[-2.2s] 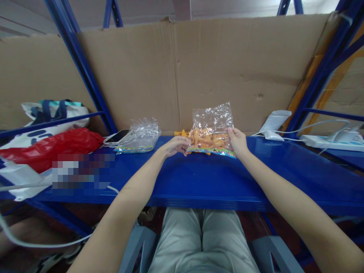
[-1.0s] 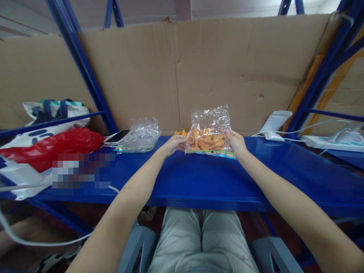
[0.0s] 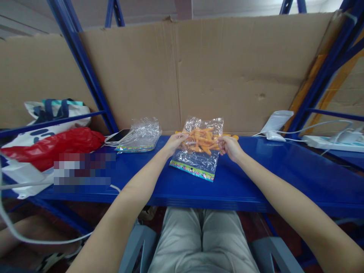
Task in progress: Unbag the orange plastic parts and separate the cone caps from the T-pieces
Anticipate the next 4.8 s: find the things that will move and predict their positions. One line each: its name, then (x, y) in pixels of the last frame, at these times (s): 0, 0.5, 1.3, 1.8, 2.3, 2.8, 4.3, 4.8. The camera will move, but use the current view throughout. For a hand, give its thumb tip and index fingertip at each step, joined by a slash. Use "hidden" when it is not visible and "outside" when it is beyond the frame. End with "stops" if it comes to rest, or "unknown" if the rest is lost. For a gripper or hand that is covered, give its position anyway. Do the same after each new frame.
clear plastic bag with colorful header: (198, 148) (199, 151) (203, 149) (202, 150) (206, 157) (210, 153) (143, 128) (145, 133)
left hand: (189, 136)/(189, 137) (190, 134)/(191, 141) (188, 135)/(187, 126) (189, 140)/(189, 126) (191, 149)/(197, 130) (193, 143)/(194, 132) (141, 125)/(128, 127) (145, 141)/(142, 134)
right hand: (217, 137)/(219, 141) (215, 136)/(217, 142) (218, 133)/(220, 140) (219, 135)/(220, 137) (221, 133)/(221, 137) (229, 127)/(228, 134) (226, 126)/(227, 133) (224, 126)/(224, 134)

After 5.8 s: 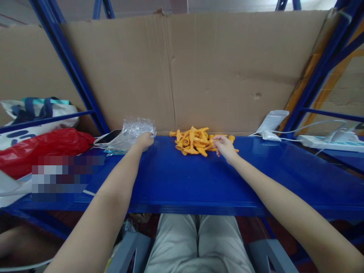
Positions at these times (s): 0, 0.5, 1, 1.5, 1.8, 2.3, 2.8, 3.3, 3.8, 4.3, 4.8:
orange T-piece with metal tip: hidden hidden hidden (189, 125) (196, 131) (192, 133) stops
orange cone cap: hidden hidden hidden hidden (214, 129) (210, 136) (210, 137) (210, 135) (210, 134) (210, 135) (209, 137)
left hand: (152, 138)/(153, 135) (200, 141)/(203, 136) (198, 146)/(203, 141) (189, 130)/(189, 127) unknown
right hand: (211, 141)/(213, 139) (207, 148)/(204, 139) (204, 149)/(201, 139) (202, 145)/(203, 136) (214, 131)/(212, 132) (212, 130)/(214, 136) (212, 133)/(214, 137) (212, 136)/(213, 134) (211, 137)/(212, 132) (210, 139)/(211, 133) (210, 133)/(213, 137)

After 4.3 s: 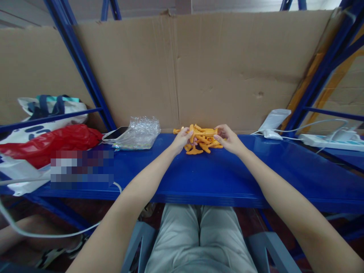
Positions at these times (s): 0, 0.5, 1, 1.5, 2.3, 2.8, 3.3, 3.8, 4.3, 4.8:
orange T-piece with metal tip: (194, 131) (193, 131) (194, 131) (196, 132) (196, 133) (199, 123) (195, 128) (193, 130) stops
left hand: (196, 130)/(192, 132) (195, 129)/(193, 129) (195, 130)/(192, 131) (199, 131)/(196, 131) (200, 133)/(197, 131) (203, 119)/(200, 122) (198, 122)/(194, 130) (196, 124)/(193, 131) (196, 124)/(195, 132) (193, 125)/(194, 131)
right hand: (213, 136)/(213, 130) (213, 130)/(215, 134) (215, 132)/(216, 132) (212, 131)/(216, 134) (208, 140)/(214, 140) (210, 142)/(219, 139) (212, 138)/(212, 140) (204, 137)/(207, 134) (211, 129)/(214, 137) (211, 134)/(211, 132)

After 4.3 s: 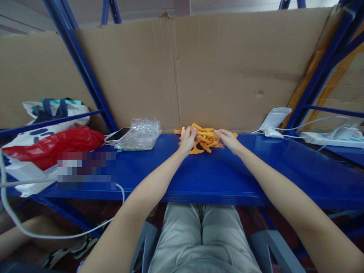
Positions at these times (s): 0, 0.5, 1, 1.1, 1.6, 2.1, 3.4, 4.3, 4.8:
orange cone cap: (213, 134) (215, 132) (213, 134) (211, 134) (212, 134) (213, 135) (217, 133) (242, 130) (241, 132)
right hand: (211, 128)/(215, 136) (212, 134)/(212, 132) (211, 136)/(208, 129) (211, 136)/(206, 130) (211, 137)/(207, 130) (211, 137)/(208, 132) (215, 137)/(212, 133) (240, 132)/(241, 128) (240, 132)/(242, 128)

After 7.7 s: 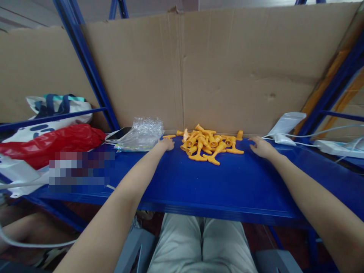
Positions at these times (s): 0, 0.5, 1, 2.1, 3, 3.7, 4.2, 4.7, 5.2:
orange T-piece with cone cap: (234, 149) (234, 149) (234, 149) (242, 130) (224, 135) (218, 138) stops
left hand: (174, 143)/(174, 141) (172, 140)/(174, 137) (181, 126)/(183, 124) (217, 149)/(218, 139) (210, 138)/(208, 137) (210, 132)/(208, 132) (210, 132)/(208, 132) (207, 135)/(209, 131) (207, 136)/(209, 131)
right hand: (251, 145)/(246, 140) (250, 144)/(245, 141) (244, 143)/(241, 143) (235, 132)/(241, 120) (225, 129)/(229, 130) (227, 129)/(232, 141) (226, 129)/(231, 141) (222, 146)/(223, 148) (221, 145)/(217, 143)

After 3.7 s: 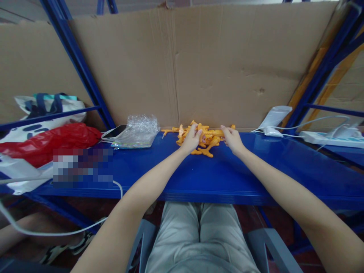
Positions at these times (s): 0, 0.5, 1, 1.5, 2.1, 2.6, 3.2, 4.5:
right hand: (219, 123)/(224, 134) (218, 123)/(223, 134) (215, 139)/(216, 141) (214, 139)/(211, 137) (215, 135)/(211, 131) stops

